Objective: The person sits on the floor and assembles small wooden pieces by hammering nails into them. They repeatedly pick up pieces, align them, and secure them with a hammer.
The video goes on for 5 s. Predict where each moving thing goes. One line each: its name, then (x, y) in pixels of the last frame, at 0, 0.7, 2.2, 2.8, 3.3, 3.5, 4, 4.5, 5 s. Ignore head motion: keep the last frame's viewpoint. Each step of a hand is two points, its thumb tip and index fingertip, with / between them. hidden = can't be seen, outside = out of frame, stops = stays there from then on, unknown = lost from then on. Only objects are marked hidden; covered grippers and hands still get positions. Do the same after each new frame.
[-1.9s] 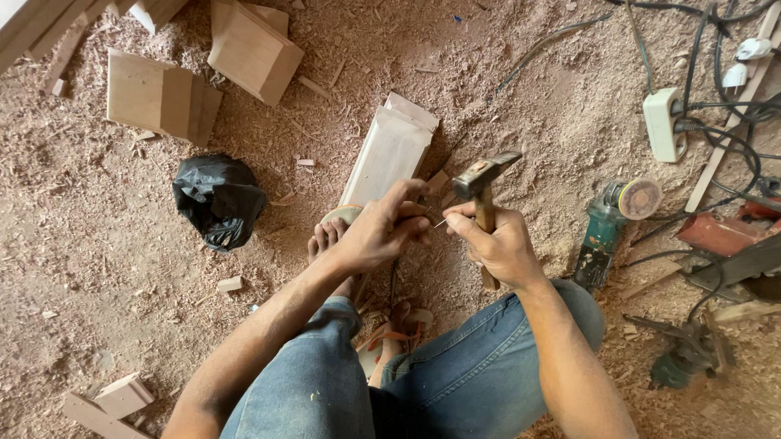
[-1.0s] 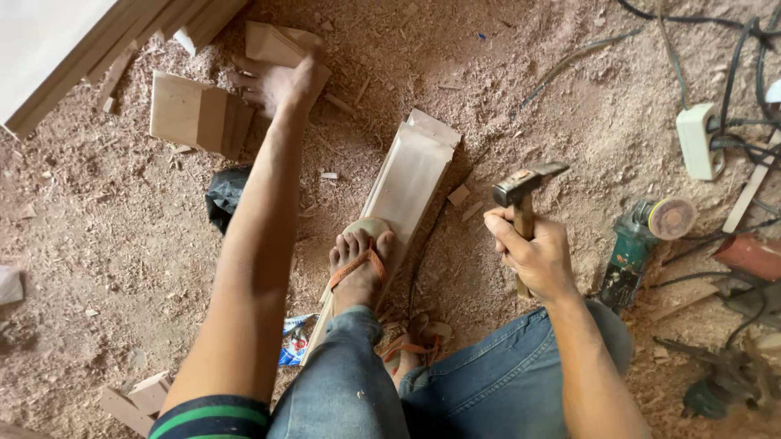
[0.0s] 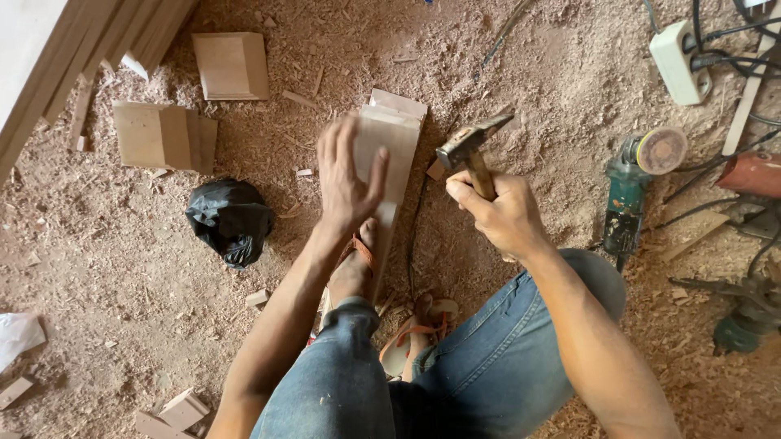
hammer with wooden handle: (477, 171) (465, 174) (463, 174) (477, 168) (468, 166) (468, 161) (429, 156) (440, 162) (433, 152)
left hand: (383, 149)/(353, 113) (422, 189)/(440, 199) (411, 179)/(414, 178) (393, 136)/(391, 128) (395, 137)/(395, 125) (394, 137)/(394, 127) (397, 149)/(397, 130) stops
right hand: (454, 190)/(452, 190) (448, 192)/(452, 207) (446, 189)/(449, 192) (467, 185)/(476, 190) (463, 185)/(467, 188) (464, 181)/(465, 171) (432, 180)/(434, 147) (436, 178)/(437, 151) (438, 171)/(440, 144)

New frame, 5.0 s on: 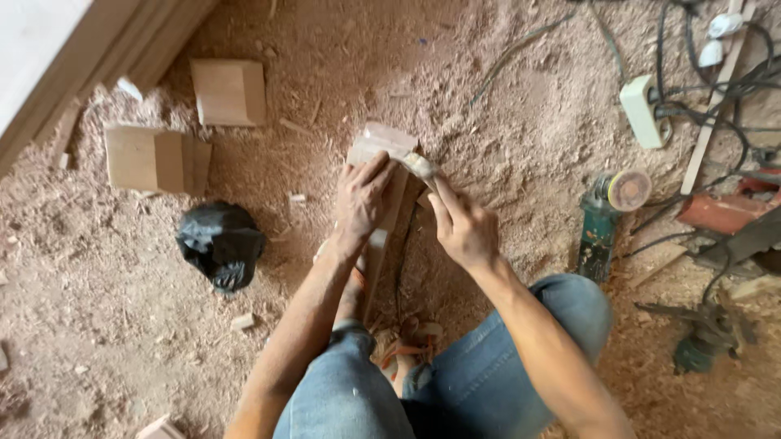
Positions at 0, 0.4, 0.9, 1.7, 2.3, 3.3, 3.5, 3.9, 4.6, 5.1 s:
hammer with wooden handle: (430, 177) (452, 197) (434, 193) (453, 163) (453, 164) (453, 167) (452, 165) (399, 166) (418, 147) (443, 148)
small metal nail: hidden hidden hidden hidden (333, 181) (364, 153) (363, 153) hidden hidden hidden
left hand: (389, 175)/(393, 154) (386, 179)/(395, 155) (386, 180)/(394, 157) (359, 167)/(356, 155) (340, 182)/(339, 172) (372, 148)/(369, 146) (374, 149)/(370, 145) (372, 153)/(373, 142) (369, 154)/(371, 143) (376, 156)/(368, 138)
right hand: (434, 195)/(436, 170) (439, 203)/(437, 184) (442, 201)/(442, 184) (459, 185)/(465, 160) (459, 185)/(467, 162) (457, 186)/(466, 162) (458, 187)/(464, 167) (417, 192)/(420, 158) (424, 181)/(424, 150) (448, 171)/(457, 146)

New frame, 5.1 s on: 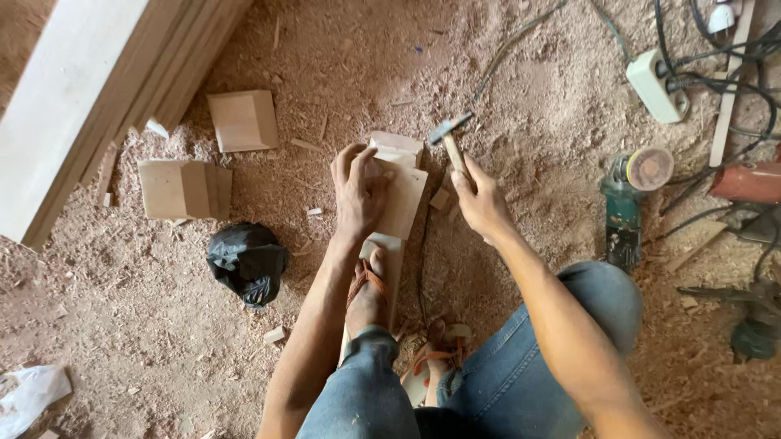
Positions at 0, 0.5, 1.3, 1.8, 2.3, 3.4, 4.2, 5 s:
hammer with wooden handle: (454, 150) (433, 161) (434, 158) (434, 158) (434, 158) (434, 158) (434, 158) (489, 72)
square bevelled wooden block: (393, 199) (395, 225) (426, 111) (406, 111) (381, 150) (383, 155) (392, 158) (402, 154)
small metal nail: (419, 177) (414, 191) hidden hidden hidden (396, 145) hidden hidden
left hand: (382, 166)/(372, 150) (380, 198)/(383, 198) (417, 202)/(413, 170) (440, 219)/(436, 216) (351, 153)/(346, 133) (357, 156)/(352, 137) (388, 166)/(394, 144) (395, 158)/(396, 155)
right hand: (455, 171)/(462, 146) (433, 196)/(424, 162) (431, 144)/(440, 129) (412, 142)/(422, 123) (406, 174)/(399, 149) (394, 178)/(406, 151) (400, 172)/(398, 156) (503, 84)/(499, 62)

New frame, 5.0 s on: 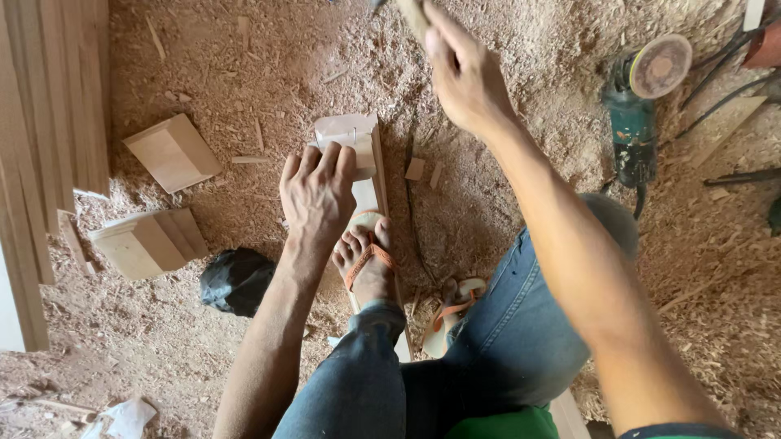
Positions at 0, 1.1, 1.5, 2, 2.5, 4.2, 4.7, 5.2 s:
hammer with wooden handle: (412, 15) (368, 127) (367, 139) (365, 122) (337, 102) (356, 113) (349, 112) (341, 112)
left hand: (339, 164)/(338, 162) (342, 168)/(340, 163) (339, 173)/(342, 163) (292, 166)/(305, 152) (305, 171)/(310, 160) (313, 159)/(318, 146) (273, 164)/(305, 157) (279, 165)/(308, 157)
right hand: (424, 37)/(414, 4) (395, 121)/(370, 111) (385, 151)/(373, 131) (387, 148)/(366, 121) (362, 76)/(348, 57) (381, 106)/(398, 115) (391, 112)/(403, 117) (390, 81)/(398, 92)

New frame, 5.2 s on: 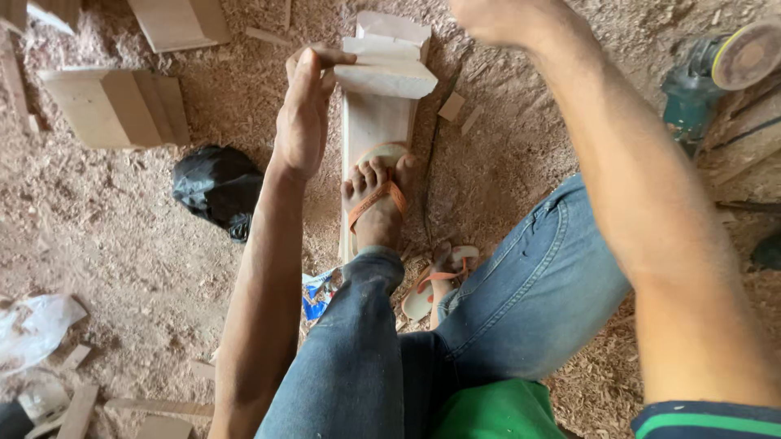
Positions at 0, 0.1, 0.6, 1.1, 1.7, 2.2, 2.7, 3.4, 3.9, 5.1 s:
hammer with wooden handle: (390, 16) (388, 15) (530, 8) (498, 32) outside outside outside outside outside outside
square bevelled wooden block: (384, 73) (389, 64) (376, 72) (369, 55) (380, 44) (386, 37) (380, 46) (387, 46) (383, 46) (383, 35)
left hand: (309, 56)/(342, 59) (308, 56)/(346, 59) (353, 88)/(342, 58) (360, 59)/(341, 33) (355, 24)/(347, 15) (357, 18)/(352, 6) (358, 30)/(349, 18) (367, 32)/(357, 17) (360, 34)/(351, 19) (359, 37)/(352, 16)
right hand: outside/(459, 11) (409, 31)/(390, 15) (561, 39)/outside (526, 55)/(523, 15) outside outside/(440, 2) outside outside outside (486, 1)/outside

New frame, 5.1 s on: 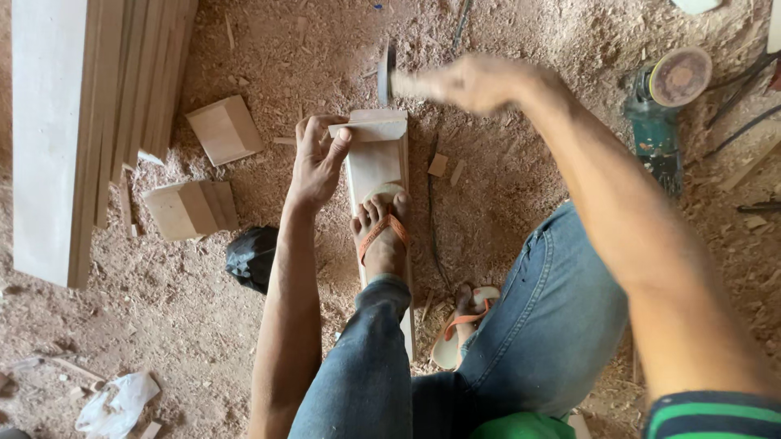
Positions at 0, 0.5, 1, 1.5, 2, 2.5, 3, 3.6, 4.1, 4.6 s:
hammer with wooden handle: (409, 84) (483, 70) (401, 101) (396, 63) (471, 101) (485, 96) (485, 98) (476, 110) (409, 189) (491, 92)
square bevelled wooden block: (370, 128) (364, 131) (366, 136) (376, 135) (369, 134) (363, 130) (363, 141) (346, 159) (338, 159) (365, 167)
long bevelled wooden plank: (376, 174) (376, 174) (376, 174) (376, 174) (376, 174) (374, 185) (385, 219) (379, 220) (374, 221) (390, 244)
left hand: (348, 133)/(344, 120) (343, 133)/(341, 121) (344, 139)/(341, 126) (350, 139)/(347, 125) (343, 143)/(340, 124) (359, 182)/(347, 171) (429, 241)/(376, 208) (391, 249)/(373, 237) (392, 253)/(372, 241) (422, 277)/(383, 252)
right hand: (442, 95)/(425, 85) (515, 94)/(504, 81) (441, 99)/(422, 92) (436, 70)/(418, 57) (514, 134)/(497, 105) (519, 110)/(521, 120) (509, 108)/(496, 94) (512, 130)/(498, 102) (442, 207)/(425, 180) (508, 121)/(508, 96)

